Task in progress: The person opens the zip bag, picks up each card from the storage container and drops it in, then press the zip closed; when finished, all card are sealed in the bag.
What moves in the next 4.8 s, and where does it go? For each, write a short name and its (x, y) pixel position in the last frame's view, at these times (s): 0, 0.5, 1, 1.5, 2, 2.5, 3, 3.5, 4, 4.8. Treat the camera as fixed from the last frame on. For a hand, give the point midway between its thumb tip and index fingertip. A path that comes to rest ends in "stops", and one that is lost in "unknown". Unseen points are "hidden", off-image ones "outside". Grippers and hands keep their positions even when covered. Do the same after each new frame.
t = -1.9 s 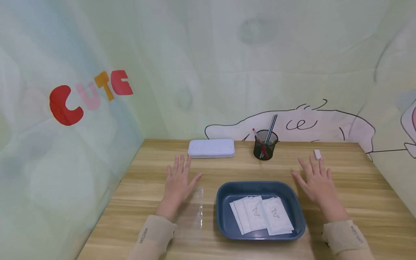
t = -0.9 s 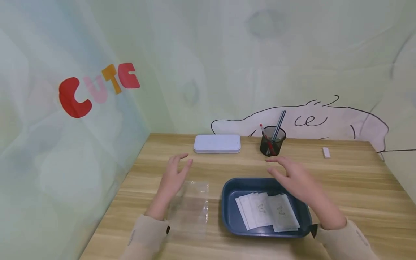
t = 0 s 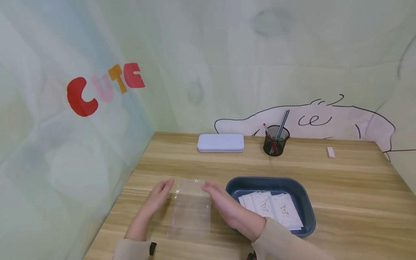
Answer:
clear plastic zip bag: (192, 207) (191, 209) (189, 206) (195, 211) (214, 197) (220, 184) (228, 159) (230, 164) (238, 168) (240, 176)
left hand: (164, 180) (169, 185) (168, 185) (177, 184) (191, 173) (212, 166) (238, 176) (237, 177) (237, 183) (233, 189)
right hand: (197, 184) (196, 193) (199, 191) (194, 190) (217, 176) (240, 179) (242, 172) (240, 180) (242, 188) (238, 190)

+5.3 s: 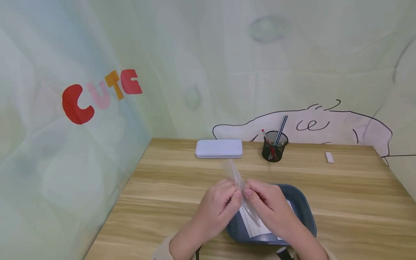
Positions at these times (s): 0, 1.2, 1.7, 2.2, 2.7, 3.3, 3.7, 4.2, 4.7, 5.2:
clear plastic zip bag: (239, 185) (224, 179) (214, 187) (216, 189) (205, 190) (202, 199) (202, 204) stops
white butterfly card: (287, 221) (287, 221) (287, 221) (287, 221) (287, 221) (287, 221) (285, 222) (279, 224) (276, 222) (272, 209)
left hand: (228, 197) (238, 189) (235, 182) (235, 189) (221, 189) (213, 195) (213, 199) stops
right hand: (240, 192) (236, 186) (230, 192) (228, 194) (255, 188) (271, 210) (269, 212) (266, 213) (268, 205) (270, 195)

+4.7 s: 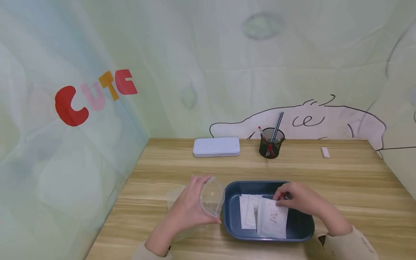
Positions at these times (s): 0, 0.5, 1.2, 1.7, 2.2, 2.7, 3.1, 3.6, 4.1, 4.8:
clear plastic zip bag: (198, 204) (198, 203) (198, 195) (197, 195) (199, 195) (201, 197) (203, 198) (197, 196) stops
white butterfly card: (273, 217) (269, 204) (255, 184) (238, 187) (224, 194) (221, 198) hidden hidden hidden hidden
left hand: (209, 197) (209, 196) (210, 191) (213, 192) (217, 193) (219, 194) (221, 196) (211, 192) stops
right hand: (266, 201) (268, 192) (264, 179) (248, 183) (228, 189) (217, 194) (214, 198) (250, 190) (263, 211) (269, 206)

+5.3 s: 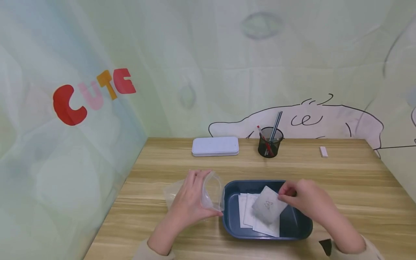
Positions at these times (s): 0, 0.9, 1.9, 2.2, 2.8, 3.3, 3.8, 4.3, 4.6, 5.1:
white butterfly card: (268, 204) (241, 187) (221, 196) (218, 197) (217, 200) hidden hidden hidden hidden hidden
white butterfly card: (266, 227) (266, 227) (266, 227) (266, 227) (266, 227) (266, 227) (266, 227) (277, 217) (281, 216) (283, 201)
right hand: (270, 197) (248, 185) (220, 194) (214, 196) (212, 196) (254, 194) (261, 208) (263, 205) (264, 199) (265, 190)

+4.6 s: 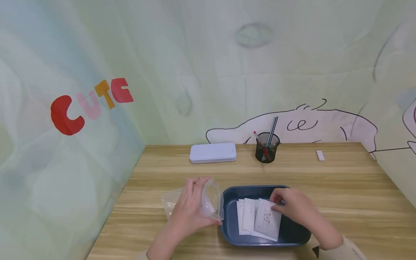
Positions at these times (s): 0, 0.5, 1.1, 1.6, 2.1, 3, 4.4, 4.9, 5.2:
white butterfly card: (268, 219) (264, 204) (241, 189) (224, 196) (216, 198) (210, 204) hidden hidden hidden
right hand: (262, 204) (262, 194) (255, 186) (238, 191) (226, 193) (205, 202) (259, 214) (260, 213) (263, 207)

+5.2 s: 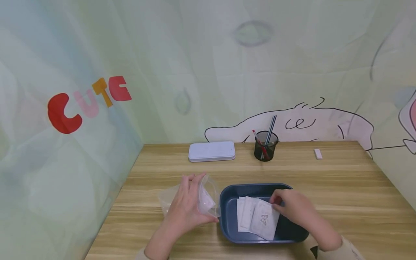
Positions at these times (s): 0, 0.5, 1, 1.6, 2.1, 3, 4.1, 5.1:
white butterfly card: (265, 219) (257, 197) (240, 188) (232, 188) (232, 189) (216, 197) hidden hidden
right hand: (262, 205) (261, 191) (249, 187) (242, 187) (241, 187) (217, 196) (234, 187) (257, 212)

